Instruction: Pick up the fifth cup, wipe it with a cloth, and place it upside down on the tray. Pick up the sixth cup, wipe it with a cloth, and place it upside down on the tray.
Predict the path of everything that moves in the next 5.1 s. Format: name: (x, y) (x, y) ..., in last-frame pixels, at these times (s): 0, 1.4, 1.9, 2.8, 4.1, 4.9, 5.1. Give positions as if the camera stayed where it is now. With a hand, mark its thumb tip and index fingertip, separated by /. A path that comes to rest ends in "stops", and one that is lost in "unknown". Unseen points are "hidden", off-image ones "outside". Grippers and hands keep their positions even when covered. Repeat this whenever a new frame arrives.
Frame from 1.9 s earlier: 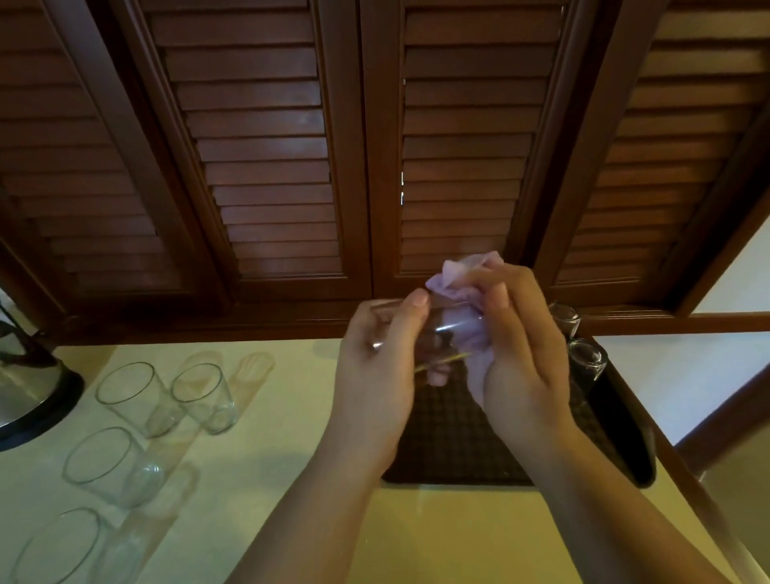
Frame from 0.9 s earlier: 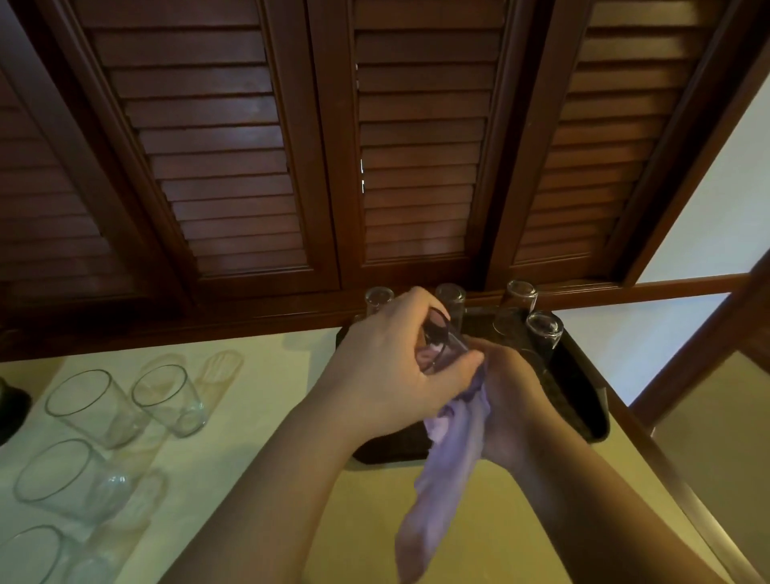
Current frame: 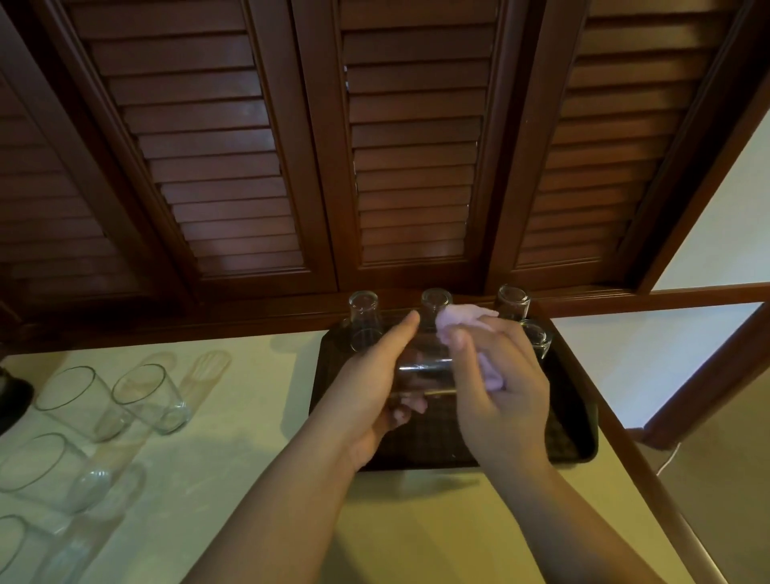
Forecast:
purple cloth: (472, 335) (477, 415) (474, 428) (495, 457) (215, 456) (196, 447) (181, 386)
small clear drinking glass: (423, 364) (426, 365) (437, 349) (443, 356) stops
small clear drinking glass: (152, 399) (152, 399) (152, 399) (152, 399) (152, 399) (165, 398) (162, 380)
left hand: (420, 317)/(438, 357) (459, 383)/(421, 346) (464, 365)/(429, 332) (452, 379)/(409, 344) (87, 439)/(82, 432) (173, 417)/(176, 366) (169, 409)/(167, 352)
right hand: (463, 329)/(446, 329) (468, 442)/(456, 418) (472, 463)/(461, 446) (485, 471)/(476, 440) (219, 427)/(208, 419) (215, 405)/(185, 421) (200, 347)/(165, 353)

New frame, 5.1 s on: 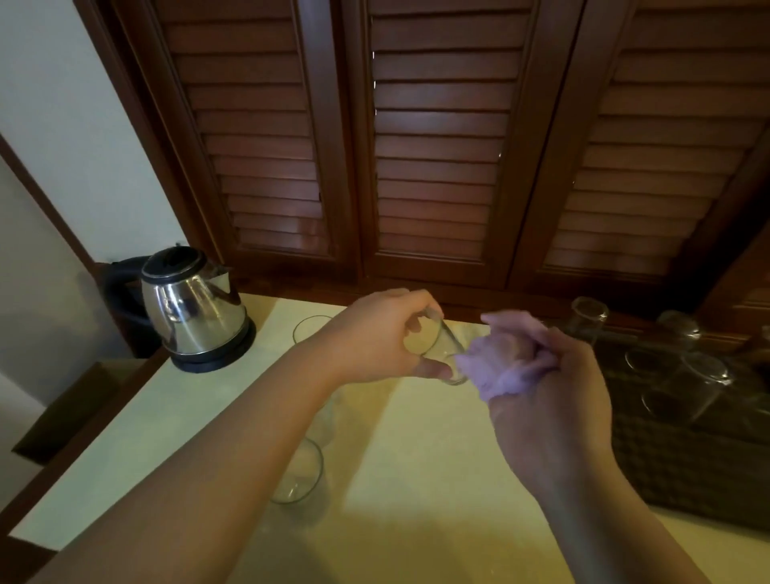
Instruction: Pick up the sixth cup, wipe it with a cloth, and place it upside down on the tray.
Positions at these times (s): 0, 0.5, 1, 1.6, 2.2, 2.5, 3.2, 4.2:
purple cloth: (505, 361) (539, 296) (701, 273) outside outside outside outside outside
small clear drinking glass: (436, 347) (485, 303) (640, 318) (716, 358) outside outside outside outside
left hand: (451, 377)/(438, 321) (539, 335)/(505, 256) (664, 341)/(607, 273) (693, 303)/(740, 308) outside outside outside outside
right hand: (530, 326)/(491, 324) (528, 293)/(509, 252) (716, 215)/(653, 234) outside outside outside outside outside

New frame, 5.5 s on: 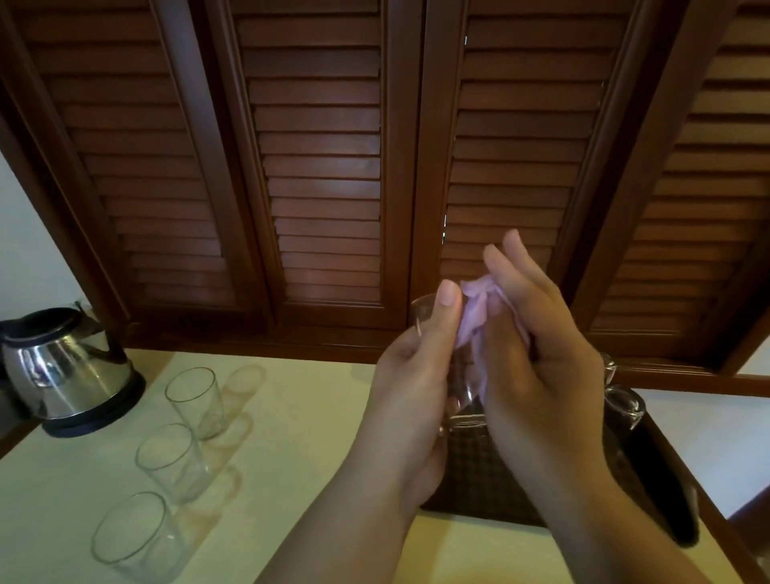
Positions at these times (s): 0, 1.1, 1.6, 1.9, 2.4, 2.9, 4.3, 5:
purple cloth: (481, 308) (425, 330) (470, 381) (543, 314) (627, 326) (685, 345) (607, 342) (545, 398)
small clear drinking glass: (457, 361) (411, 367) (431, 349) (492, 363) (563, 368) (613, 380) (549, 365) (496, 356)
left hand: (447, 290)/(491, 315) (367, 301)/(440, 323) (400, 275)/(449, 305) (469, 281)/(515, 318) (528, 306)/(582, 334) (592, 317)/(628, 338) (507, 313)/(559, 329) (518, 291)/(505, 322)
right hand: (491, 314)/(484, 255) (427, 341)/(418, 303) (459, 373)/(454, 361) (529, 310)/(525, 293) (604, 330)/(625, 312) (667, 336)/(667, 333) (581, 335)/(586, 334) (545, 366)/(536, 360)

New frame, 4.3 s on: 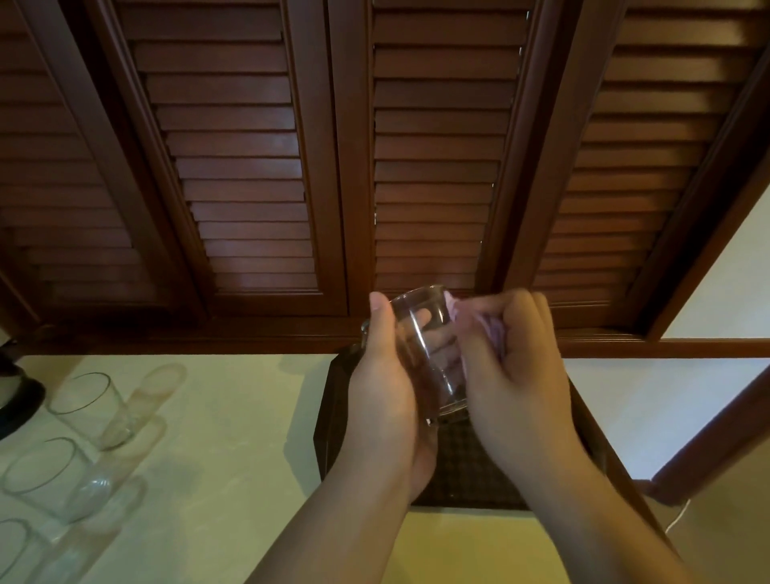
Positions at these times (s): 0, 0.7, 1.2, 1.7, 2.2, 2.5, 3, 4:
purple cloth: (479, 325) (419, 388) (428, 336) (421, 439) (431, 388) (427, 437) (447, 469) (410, 467)
small clear drinking glass: (431, 352) (372, 346) (364, 325) (370, 365) (389, 354) (408, 362) (398, 371) (372, 369)
left hand: (382, 300)/(447, 313) (368, 276)/(398, 307) (389, 304)/(365, 276) (434, 399)/(380, 300) (400, 315)/(405, 346) (446, 365)/(418, 318) (420, 354)/(392, 332) (398, 347)/(367, 324)
right hand: (456, 319)/(458, 318) (421, 353)/(412, 348) (421, 335)/(415, 315) (430, 345)/(391, 352) (407, 402)/(411, 365) (468, 355)/(427, 354) (452, 357)/(422, 386) (427, 362)/(400, 400)

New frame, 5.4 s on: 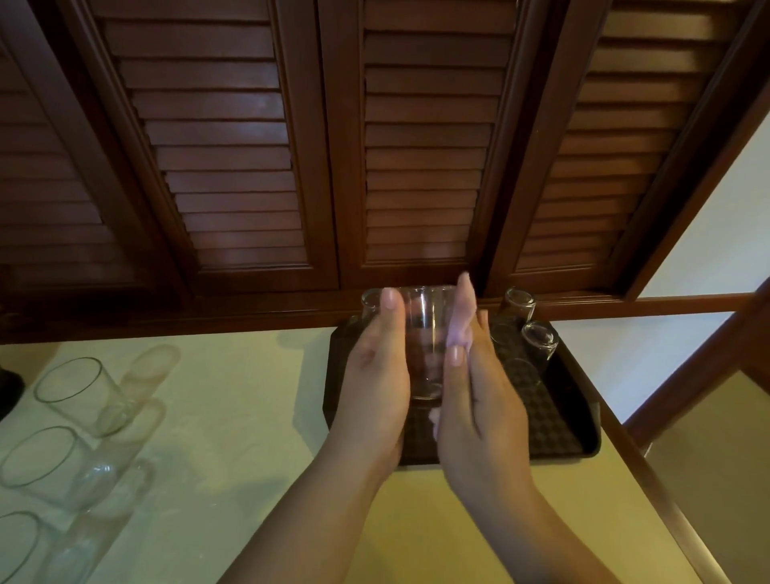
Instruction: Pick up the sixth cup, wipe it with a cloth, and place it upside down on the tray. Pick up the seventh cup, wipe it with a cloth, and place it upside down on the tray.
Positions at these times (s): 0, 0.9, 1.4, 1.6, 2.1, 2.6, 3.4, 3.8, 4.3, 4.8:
purple cloth: (460, 325) (436, 450) (448, 384) (429, 426) (429, 428) (430, 430) (422, 401) (257, 437) (179, 497) (187, 461)
small clear drinking glass: (425, 342) (409, 325) (376, 354) (384, 361) (389, 360) (386, 353) (378, 351) stops
large clear drinking glass: (30, 551) (30, 551) (30, 551) (30, 551) (30, 551) (30, 551) (30, 551) (30, 551) (30, 551) (3, 547)
left hand: (397, 288)/(436, 300) (455, 293)/(419, 291) (415, 353)/(367, 343) (406, 375)/(371, 351) (401, 375)/(379, 327) (399, 366)/(378, 315) (386, 405)/(377, 419) (170, 470)/(164, 479) (67, 533)/(4, 498) (22, 524)/(5, 488)
right hand: (457, 342)/(466, 284) (450, 355)/(406, 364) (444, 406)/(441, 397) (450, 442)/(445, 425) (446, 443)/(442, 429) (446, 447)/(441, 429) (450, 428)/(438, 399) (278, 448)/(256, 424) (190, 462)/(169, 471) (223, 407)/(174, 429)

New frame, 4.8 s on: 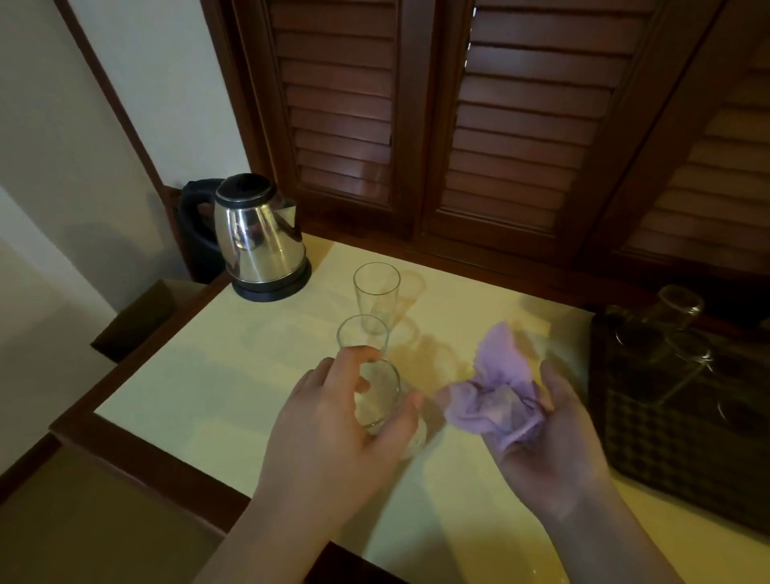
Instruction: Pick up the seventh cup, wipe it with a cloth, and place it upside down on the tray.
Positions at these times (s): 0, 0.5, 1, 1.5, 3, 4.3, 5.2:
purple cloth: (496, 397) (673, 378) outside outside outside outside outside
large clear drinking glass: (385, 407) (544, 396) outside outside outside outside outside
left hand: (418, 400)/(381, 358) (558, 364)/(521, 347) outside outside outside outside outside
right hand: (537, 361)/(495, 363) (681, 363)/(698, 322) outside outside outside outside outside

